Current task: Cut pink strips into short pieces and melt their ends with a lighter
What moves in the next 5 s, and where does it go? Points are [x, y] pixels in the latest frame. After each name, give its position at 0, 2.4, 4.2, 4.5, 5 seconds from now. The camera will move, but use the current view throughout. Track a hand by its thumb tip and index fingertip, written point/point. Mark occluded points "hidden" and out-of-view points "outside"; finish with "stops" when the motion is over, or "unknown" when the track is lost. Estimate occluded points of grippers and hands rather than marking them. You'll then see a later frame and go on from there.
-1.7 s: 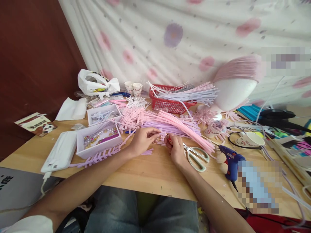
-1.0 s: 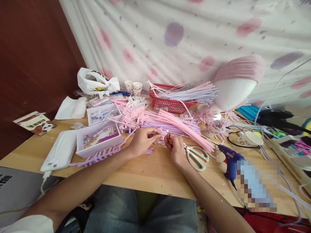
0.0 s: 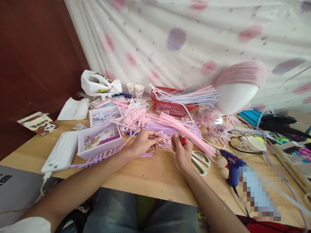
red lighter: [183, 140] [181, 140] [179, 137] [178, 138] [176, 140]
short pinkish-lilac strip piece: hidden hidden [149, 153] [147, 155] [155, 142]
left hand: [166, 140]/[162, 141] [167, 139]/[163, 140] [150, 157]/[147, 155] [147, 159]/[144, 158] [152, 147]/[153, 147]

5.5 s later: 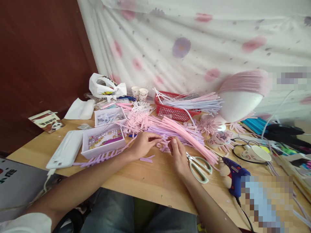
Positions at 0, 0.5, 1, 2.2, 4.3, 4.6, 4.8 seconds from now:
red lighter: [172, 145] [180, 139] [175, 151] [173, 148] hidden [181, 145] [182, 145]
right hand: [172, 140]/[168, 145] [167, 135]/[166, 139] [178, 141]/[170, 148] [177, 140]/[168, 148] unknown

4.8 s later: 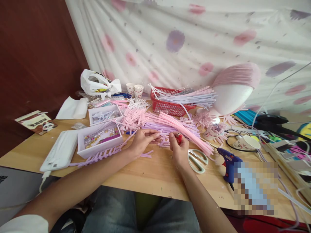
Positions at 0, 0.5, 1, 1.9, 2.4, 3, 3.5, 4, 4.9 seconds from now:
red lighter: [179, 138] [178, 139] [176, 141] [175, 142] [169, 142] [170, 143] [169, 144] [177, 138] [178, 137]
short pinkish-lilac strip piece: [161, 133] [161, 134] [161, 135] [159, 133] [161, 134] [162, 135] [162, 135] [162, 133] [150, 122]
left hand: [162, 134]/[160, 134] [162, 134]/[160, 135] [164, 136]/[162, 137] [159, 134]/[160, 134] [160, 136]/[161, 134] [161, 136]/[161, 135] [160, 136]/[160, 135] [160, 136]/[161, 136] [151, 125]/[153, 126]
right hand: [171, 133]/[172, 141] [168, 135]/[166, 136] [161, 138]/[163, 136] [175, 132]/[170, 136] [169, 137]/[167, 146] [170, 135]/[167, 145] [169, 138]/[166, 147] [168, 135]/[167, 139] [173, 133]/[178, 143]

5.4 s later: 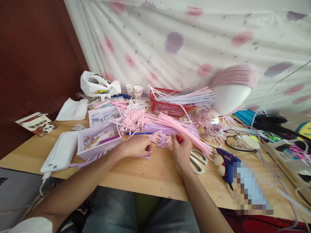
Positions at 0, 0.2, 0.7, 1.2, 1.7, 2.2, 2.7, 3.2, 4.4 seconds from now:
red lighter: [179, 138] [180, 139] [177, 141] [170, 143] [175, 140] [177, 140] [169, 144] [169, 144] [176, 141]
short pinkish-lilac strip piece: [148, 153] [154, 142] [160, 137] [158, 132] [161, 135] stops
left hand: [149, 153]/[148, 155] [154, 146]/[154, 148] [162, 133]/[161, 138] [160, 133]/[159, 132] [162, 135]/[160, 135] [162, 135]/[161, 134] [162, 134]/[160, 133] [162, 135]/[160, 133] [163, 136]/[161, 139]
right hand: [174, 135]/[179, 144] [174, 135]/[180, 145] [164, 137]/[163, 138] [173, 133]/[167, 143] [165, 135]/[163, 138] [168, 135]/[164, 138] [169, 137]/[166, 147] [169, 138]/[166, 146] [165, 137]/[166, 140]

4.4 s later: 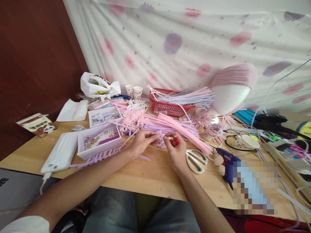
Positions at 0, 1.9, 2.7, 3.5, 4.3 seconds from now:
red lighter: [175, 140] [168, 145] [176, 140] [183, 140] [180, 139]
right hand: [164, 137]/[165, 139] [168, 138]/[165, 146] [167, 135]/[166, 139] [176, 133]/[176, 144] [173, 134]/[174, 142]

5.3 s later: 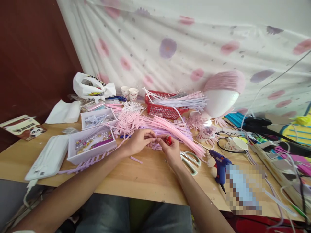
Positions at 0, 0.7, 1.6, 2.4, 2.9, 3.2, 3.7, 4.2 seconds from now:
right hand: [158, 138]/[158, 138] [168, 134]/[164, 137] [165, 139]/[161, 146] [164, 137]/[163, 137] [164, 136]/[165, 144] [165, 136]/[164, 142] [159, 139]/[160, 140] [158, 140]/[159, 139]

